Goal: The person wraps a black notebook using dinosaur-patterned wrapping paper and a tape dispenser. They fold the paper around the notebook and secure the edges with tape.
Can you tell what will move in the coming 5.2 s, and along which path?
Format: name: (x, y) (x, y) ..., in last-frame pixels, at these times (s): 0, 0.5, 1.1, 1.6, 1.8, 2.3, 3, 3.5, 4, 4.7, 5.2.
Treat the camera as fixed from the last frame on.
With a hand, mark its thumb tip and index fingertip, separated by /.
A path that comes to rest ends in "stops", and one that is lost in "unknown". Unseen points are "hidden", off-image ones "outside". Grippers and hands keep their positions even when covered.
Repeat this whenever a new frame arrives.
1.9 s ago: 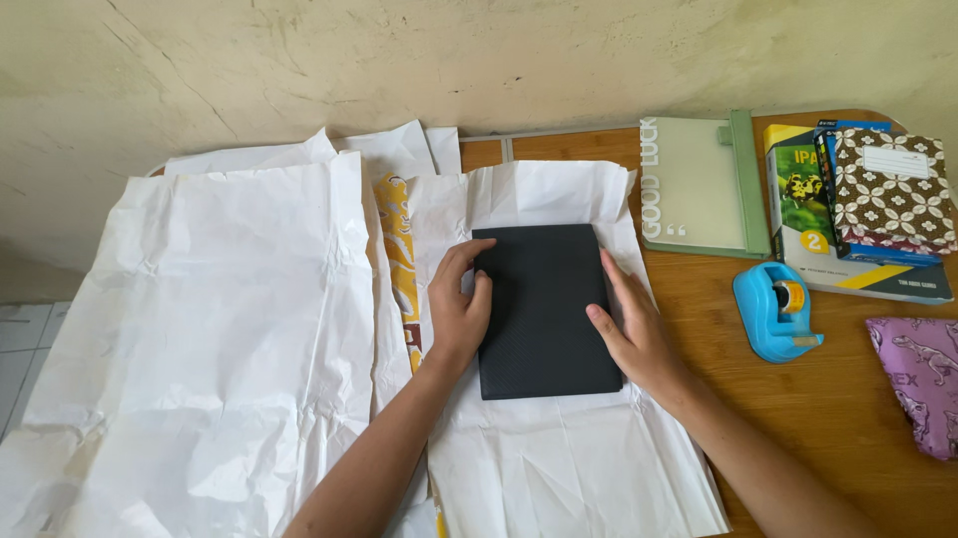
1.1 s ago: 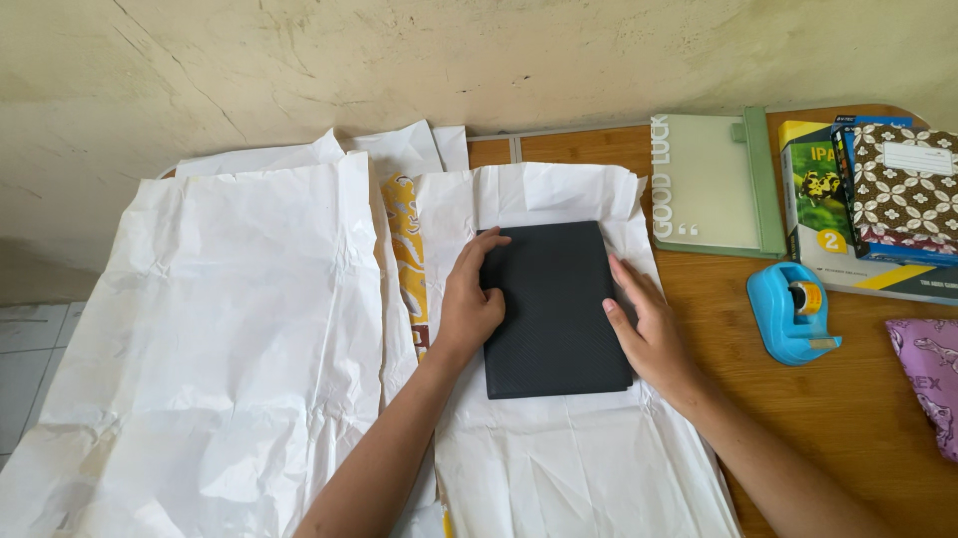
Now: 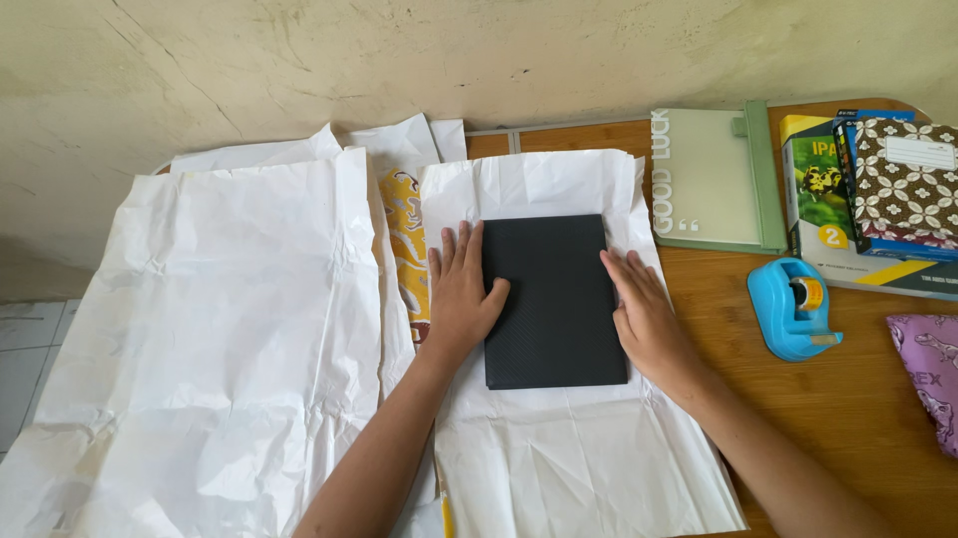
left hand: (500, 282)/(472, 225) (503, 279)/(475, 245) (479, 280)/(480, 239) (485, 285)/(489, 233) (483, 279)/(477, 222) (483, 261)/(472, 214) (478, 263)/(471, 216) (514, 272)/(482, 220) (505, 277)/(504, 250) (502, 270)/(505, 236) (498, 263)/(476, 227)
right hand: (622, 302)/(604, 252) (621, 298)/(615, 249) (623, 299)/(615, 244) (619, 295)/(620, 248) (614, 293)/(616, 246) (598, 297)/(616, 250) (599, 304)/(613, 250) (607, 299)/(632, 239) (628, 294)/(640, 243) (601, 301)/(610, 250) (599, 299)/(612, 251)

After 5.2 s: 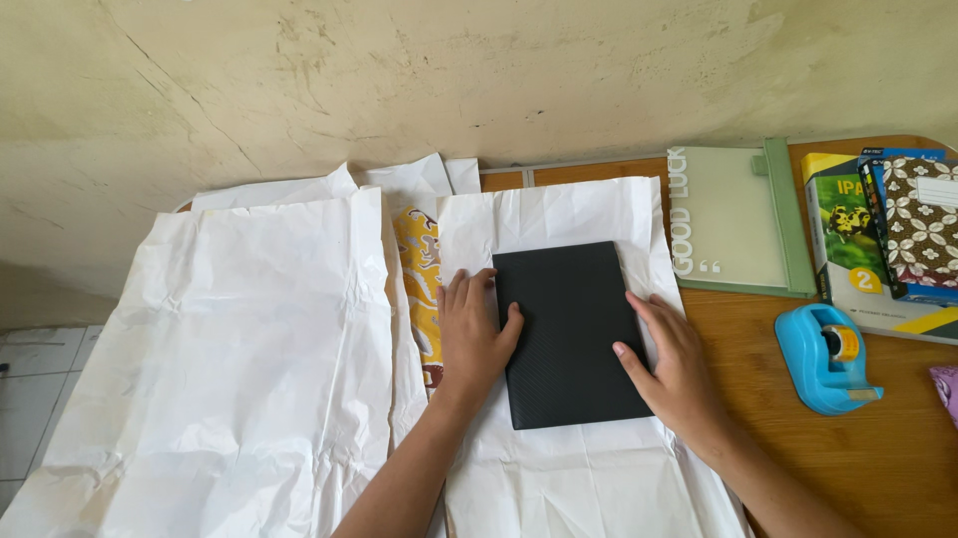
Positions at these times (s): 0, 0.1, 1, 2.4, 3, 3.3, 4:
black notebook: (569, 335) (569, 335) (578, 327) (616, 334) stops
left hand: (513, 306)/(491, 269) (511, 303)/(491, 269) (530, 315)/(504, 261) (479, 355)/(502, 307) (415, 491)/(474, 470) (392, 521)/(478, 465) outside/(495, 498)
right hand: (617, 345)/(631, 295) (623, 342)/(635, 293) (636, 333)/(645, 282) (768, 532)/(656, 484) (747, 529)/(661, 499) (734, 520)/(659, 496) (760, 520)/(633, 481)

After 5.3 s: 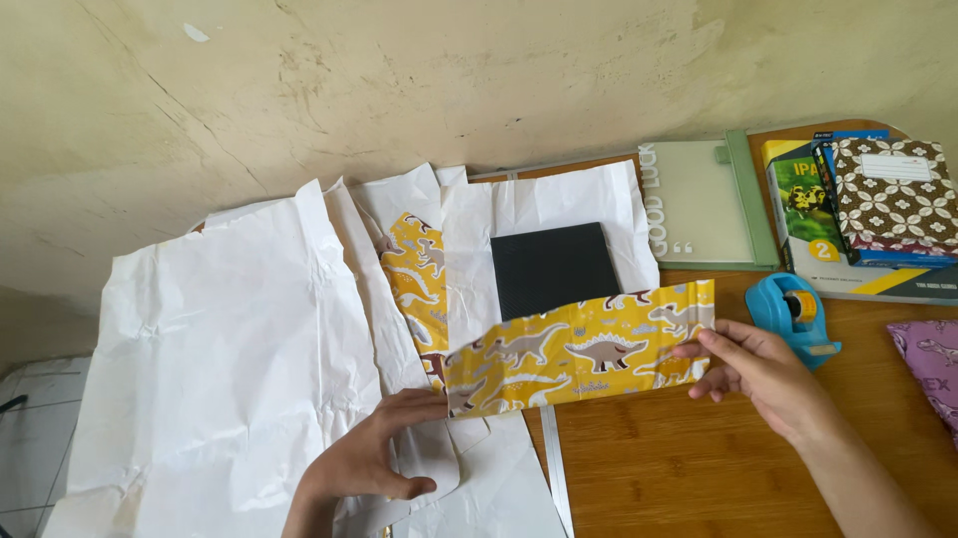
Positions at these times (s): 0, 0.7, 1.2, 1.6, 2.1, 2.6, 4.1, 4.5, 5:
blue tape dispenser: (790, 317) (790, 317) (790, 317) (790, 317) (790, 317) (790, 317) (729, 307) stops
left hand: (421, 482)/(452, 414) (508, 379)/(500, 339) (550, 388)/(552, 336) (553, 388)/(553, 334) (555, 388)/(554, 334) (555, 385)/(554, 332) (558, 387)/(558, 354) (574, 326)/(575, 301) (734, 339)/(744, 286)
right hand: (712, 335)/(692, 339) (667, 351)/(663, 327) (633, 385)/(630, 340) (594, 423)/(586, 354) (608, 403)/(621, 331) (616, 399)/(621, 341) (716, 324)/(773, 253) (709, 329)/(770, 255) (759, 300)/(755, 321)

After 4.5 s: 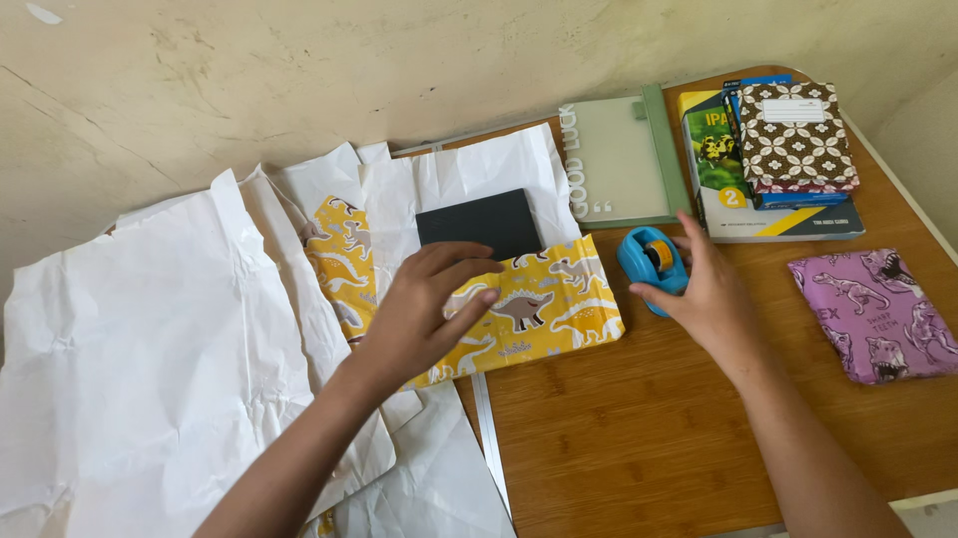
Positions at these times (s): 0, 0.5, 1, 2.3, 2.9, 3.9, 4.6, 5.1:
left hand: (493, 296)/(495, 272) (658, 295)/(661, 243) (655, 302)/(663, 250) (646, 292)/(654, 228) (645, 290)/(653, 225) stops
right hand: (638, 288)/(687, 211) (681, 256)/(681, 277) (672, 282)/(680, 280) (667, 272)/(670, 264) (670, 266)/(674, 252) (677, 300)/(681, 258) (669, 266)/(687, 224) (674, 273)/(695, 229)

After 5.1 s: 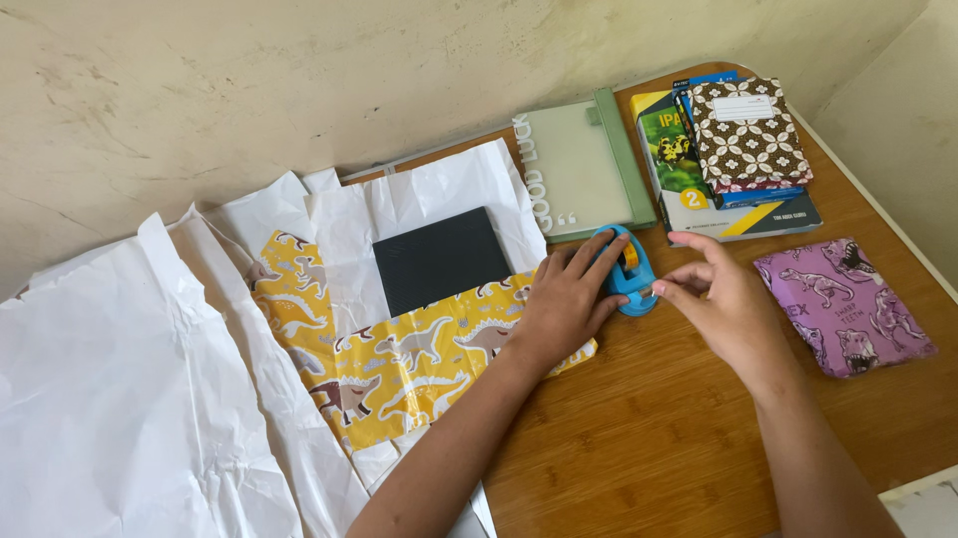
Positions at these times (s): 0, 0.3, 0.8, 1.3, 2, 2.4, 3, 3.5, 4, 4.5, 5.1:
left hand: (626, 304)/(624, 236) (625, 303)/(622, 235) (624, 303)/(623, 235) (625, 306)/(625, 238) (620, 316)/(655, 283) (615, 322)/(649, 297) (613, 320)/(645, 297) (613, 320)/(654, 294) (614, 313)/(635, 288) (614, 292)/(613, 279) (601, 282)/(601, 271)
right hand: (653, 288)/(670, 240) (658, 293)/(674, 254) (656, 303)/(672, 279) (662, 304)/(662, 290) (655, 311)/(663, 318) (655, 313)/(664, 323) (655, 305)/(674, 314) (685, 278)/(690, 269) (662, 270)/(656, 261) (638, 292)/(630, 281) (643, 286)/(645, 243)

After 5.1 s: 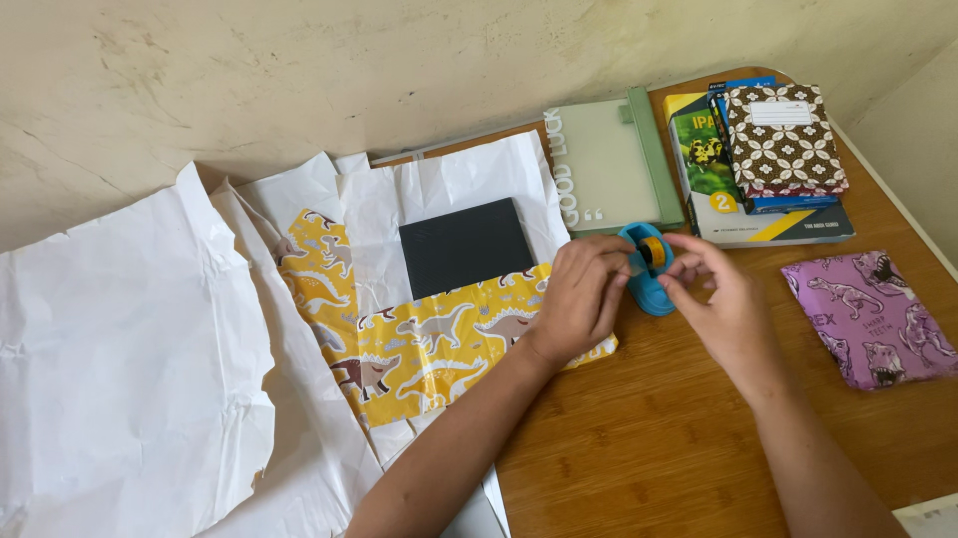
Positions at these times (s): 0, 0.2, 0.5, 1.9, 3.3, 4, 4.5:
yellow dinosaur wrapping paper with white back: (472, 294) (472, 294) (472, 294) (513, 285) (479, 292) stops
left hand: (624, 274)/(626, 263) (607, 278)/(618, 257) (610, 289)/(625, 269) (521, 367)/(533, 336) (531, 333)/(521, 287) (533, 331)/(520, 284) (522, 324)/(515, 280)
right hand: (664, 282)/(668, 239) (663, 278)/(679, 232) (646, 287)/(660, 246) (558, 366)/(530, 318) (542, 258)/(541, 224) (558, 244)/(567, 208) (569, 243)/(587, 190)

